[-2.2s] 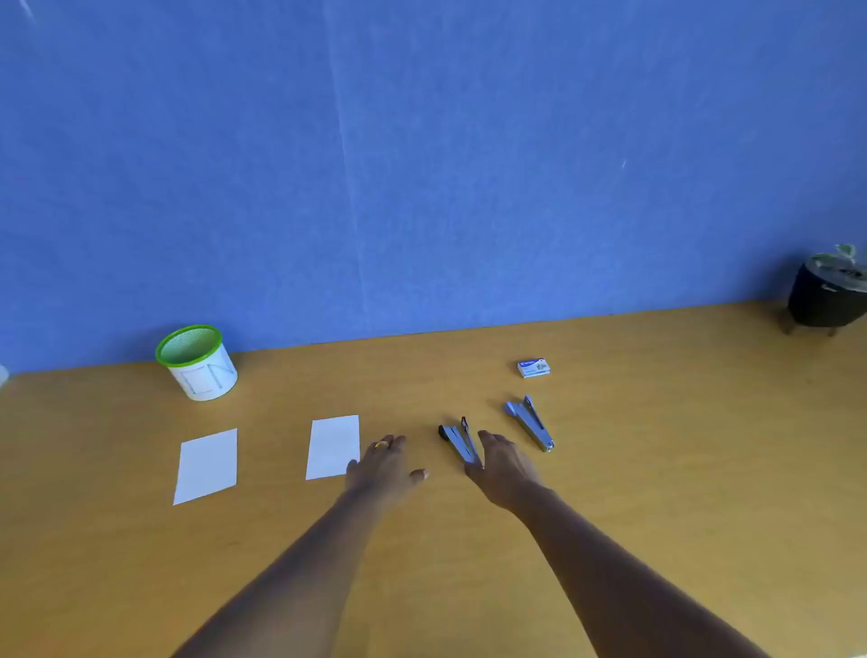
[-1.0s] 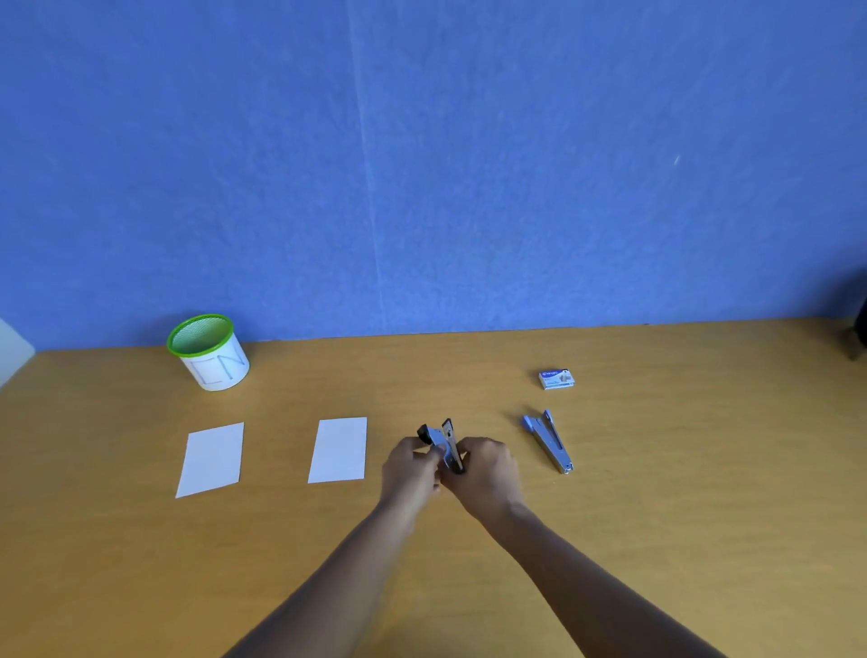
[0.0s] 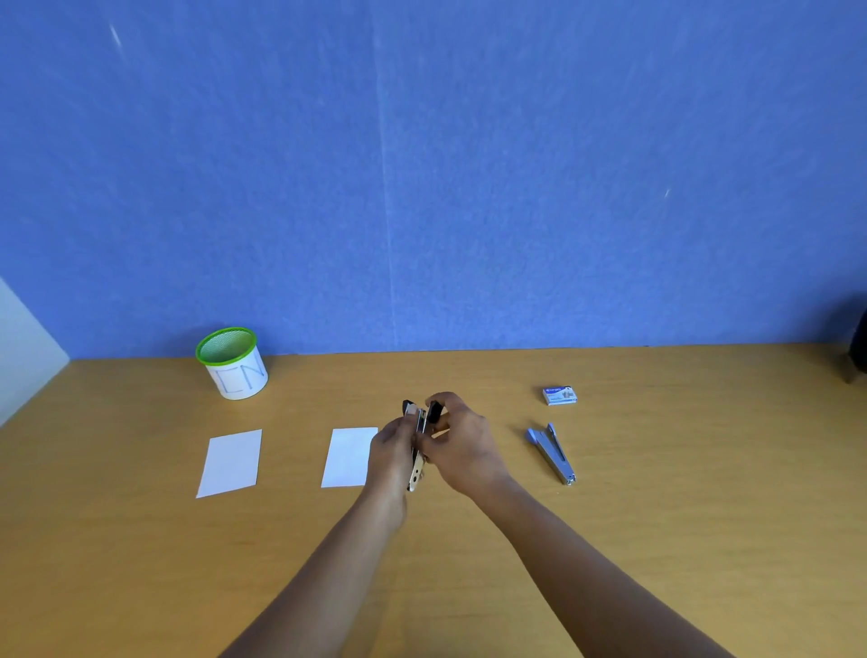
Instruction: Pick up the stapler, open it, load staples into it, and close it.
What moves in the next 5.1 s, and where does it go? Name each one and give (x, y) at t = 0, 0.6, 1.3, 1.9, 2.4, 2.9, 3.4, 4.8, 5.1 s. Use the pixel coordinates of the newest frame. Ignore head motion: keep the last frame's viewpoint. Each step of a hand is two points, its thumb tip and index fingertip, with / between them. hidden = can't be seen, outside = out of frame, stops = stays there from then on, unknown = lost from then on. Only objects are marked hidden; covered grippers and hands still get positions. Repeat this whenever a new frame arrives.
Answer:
metal stapler with black tips: (420, 441) (413, 420) (400, 434) (417, 412) (436, 432) (428, 451) (420, 443) (413, 439) (410, 440)
left hand: (413, 407)/(436, 428) (398, 397)/(417, 423) (347, 396)/(373, 406) (370, 409)/(375, 419) (394, 441)/(408, 457) (430, 423)/(457, 445) (425, 411)/(447, 431) (419, 406)/(433, 423) (414, 408)/(427, 427)
right hand: (417, 429)/(425, 401) (410, 421)/(414, 400) (406, 427)/(423, 411) (463, 399)/(472, 385) (476, 389)/(486, 373) (453, 393)/(458, 392) (444, 394)/(434, 377) (427, 406)/(428, 402) (424, 424)/(424, 415)

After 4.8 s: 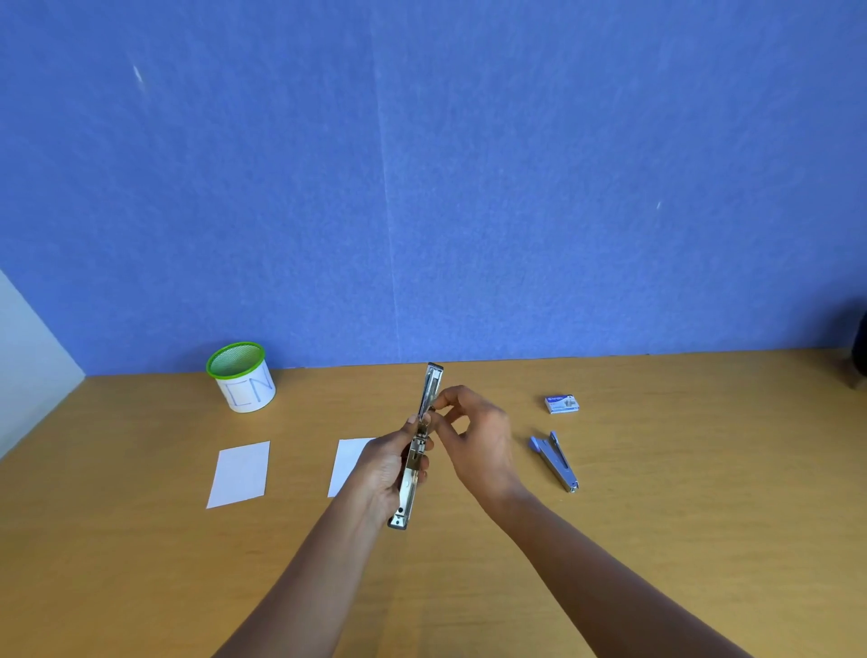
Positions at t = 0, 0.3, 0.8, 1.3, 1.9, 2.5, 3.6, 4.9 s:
metal stapler with black tips: (416, 445) (414, 446) (410, 444) (432, 418) (453, 443) (404, 439) (359, 479) (383, 482)
left hand: (422, 413)/(436, 429) (417, 416)/(429, 434) (411, 414)/(429, 431) (421, 416)/(428, 441) (451, 425)/(444, 421) (391, 425)/(397, 443) (350, 461)/(366, 472) (379, 455)/(400, 462)
right hand: (429, 412)/(430, 409) (427, 431)/(426, 421) (432, 446)/(413, 433) (430, 447)/(439, 436) (443, 468)/(434, 447) (490, 503)/(475, 494) (440, 463)/(441, 454) (439, 462)/(431, 456)

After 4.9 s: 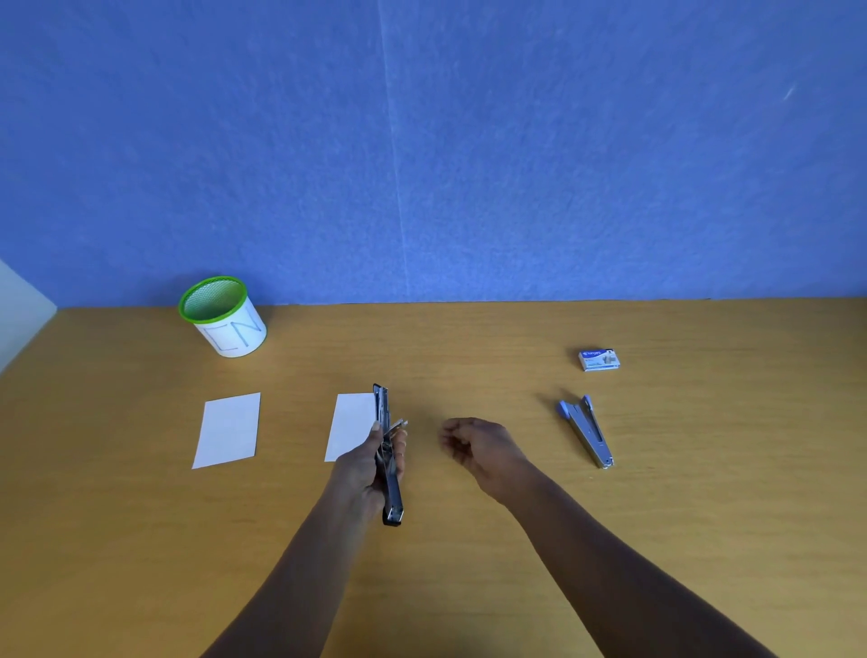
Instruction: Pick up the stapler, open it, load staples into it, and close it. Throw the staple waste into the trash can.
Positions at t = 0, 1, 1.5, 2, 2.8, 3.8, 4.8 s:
metal stapler with black tips: (386, 453) (401, 459) (406, 457) (394, 454) (420, 439) (467, 433) (479, 453)
left hand: (382, 422)/(405, 432) (403, 421)/(421, 435) (416, 415)/(431, 432) (396, 411)/(416, 424) (414, 435)/(424, 441) (440, 469)/(435, 466) (406, 526)/(402, 539)
right hand: (452, 430)/(442, 425) (420, 402)/(419, 391) (413, 408)/(414, 380) (430, 414)/(424, 417) (432, 423)/(434, 456) (463, 443)/(484, 440) (494, 592)/(488, 568)

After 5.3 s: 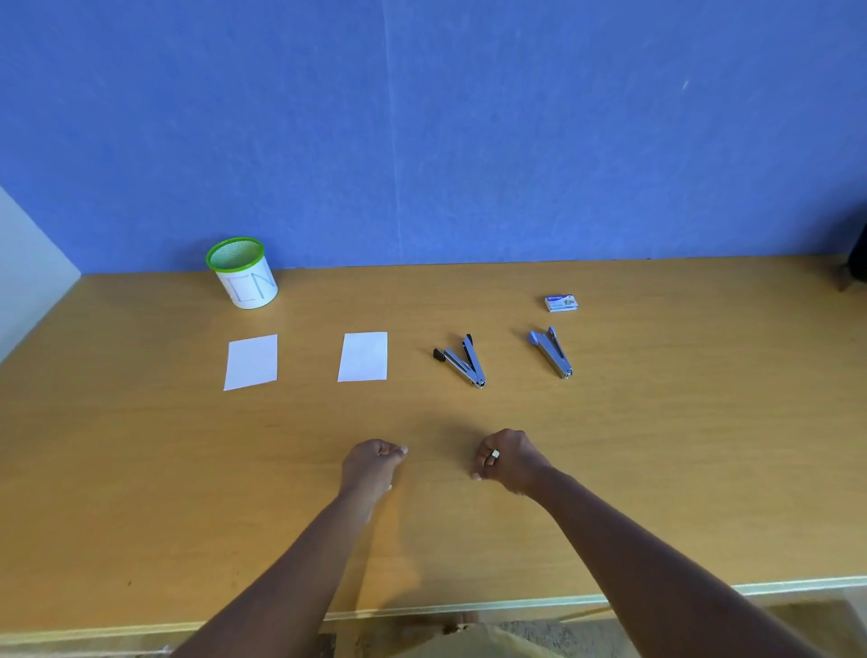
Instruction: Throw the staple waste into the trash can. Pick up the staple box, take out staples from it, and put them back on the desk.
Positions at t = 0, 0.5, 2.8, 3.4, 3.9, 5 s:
left hand: (403, 444)/(401, 455) (375, 442)/(379, 445) (220, 337)/(197, 320) (236, 341)/(225, 340) (363, 351)/(350, 333) (421, 364)/(407, 345)
right hand: (477, 475)/(477, 471) (480, 457)/(481, 458) (256, 237)/(258, 236) (339, 287)/(329, 293) (449, 330)/(442, 328) (552, 307)/(538, 303)

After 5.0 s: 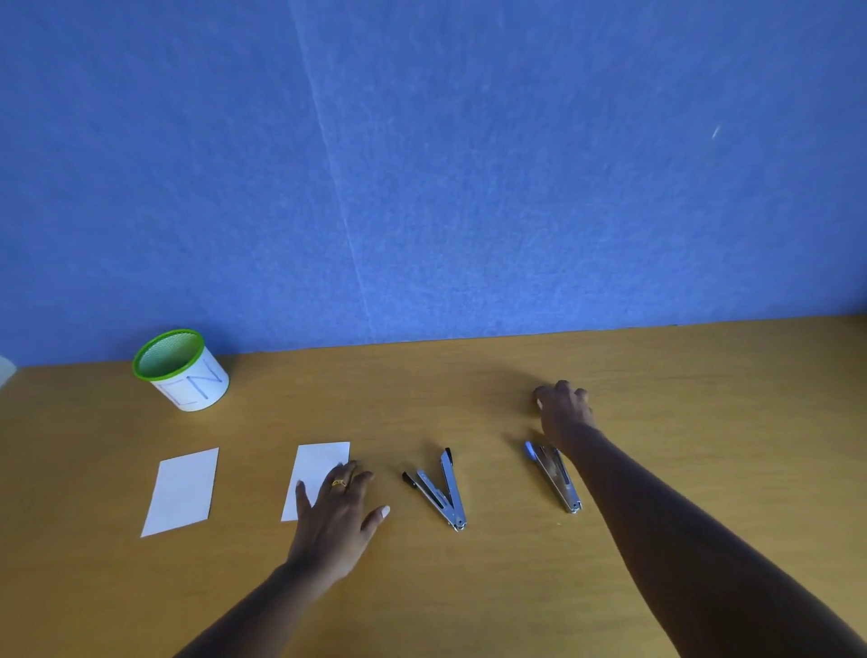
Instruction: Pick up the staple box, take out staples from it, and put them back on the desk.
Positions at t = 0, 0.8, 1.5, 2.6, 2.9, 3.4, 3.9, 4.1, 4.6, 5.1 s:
small blue and white staple box: hidden (401, 512) (376, 537) (374, 549) (374, 551) (371, 559) (367, 565) (367, 566) (373, 567) (375, 580)
left hand: (384, 498)/(371, 464) (379, 498)/(386, 499) (377, 529)/(377, 503) (365, 532)/(388, 510) (364, 529)/(387, 508) (364, 530)/(390, 508) (363, 536)/(389, 513) (363, 535)/(387, 515) (368, 538)/(390, 519) (378, 552)/(393, 525)
right hand: (555, 404)/(538, 393) (407, 537)/(406, 467) (374, 550)/(385, 470) (414, 505)/(408, 502) (415, 504)/(410, 496) (406, 537)/(408, 537) (404, 533)/(402, 534) (418, 512)/(416, 521) (421, 512)/(407, 517) (395, 528)/(407, 531)

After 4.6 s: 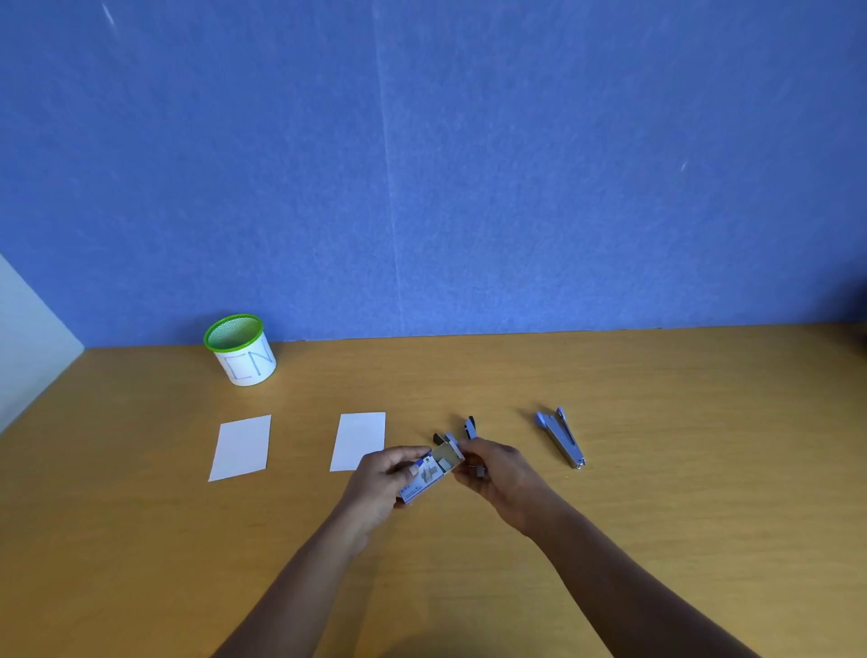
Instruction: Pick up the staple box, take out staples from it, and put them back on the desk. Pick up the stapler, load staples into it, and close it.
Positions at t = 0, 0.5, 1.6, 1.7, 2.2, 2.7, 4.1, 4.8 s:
metal stapler with black tips: (466, 434) (466, 434) (466, 434) (466, 434) (466, 434) (466, 434) (471, 434) (448, 431)
small blue and white staple box: (425, 475) (429, 481) (420, 464) (427, 461) (502, 409) (563, 370) stops
left hand: (416, 465)/(434, 449) (424, 475)/(436, 454) (417, 461)/(409, 450) (423, 459)/(416, 449) (433, 447)/(429, 447) (433, 437)/(428, 440) (449, 458)/(445, 464) (437, 441)/(442, 448)
right hand: (458, 446)/(446, 451) (438, 454)/(449, 456) (411, 486)/(426, 464) (413, 479)/(430, 467) (504, 419)/(512, 417) (566, 377)/(578, 374) (471, 427)/(482, 445) (456, 418)/(460, 425)

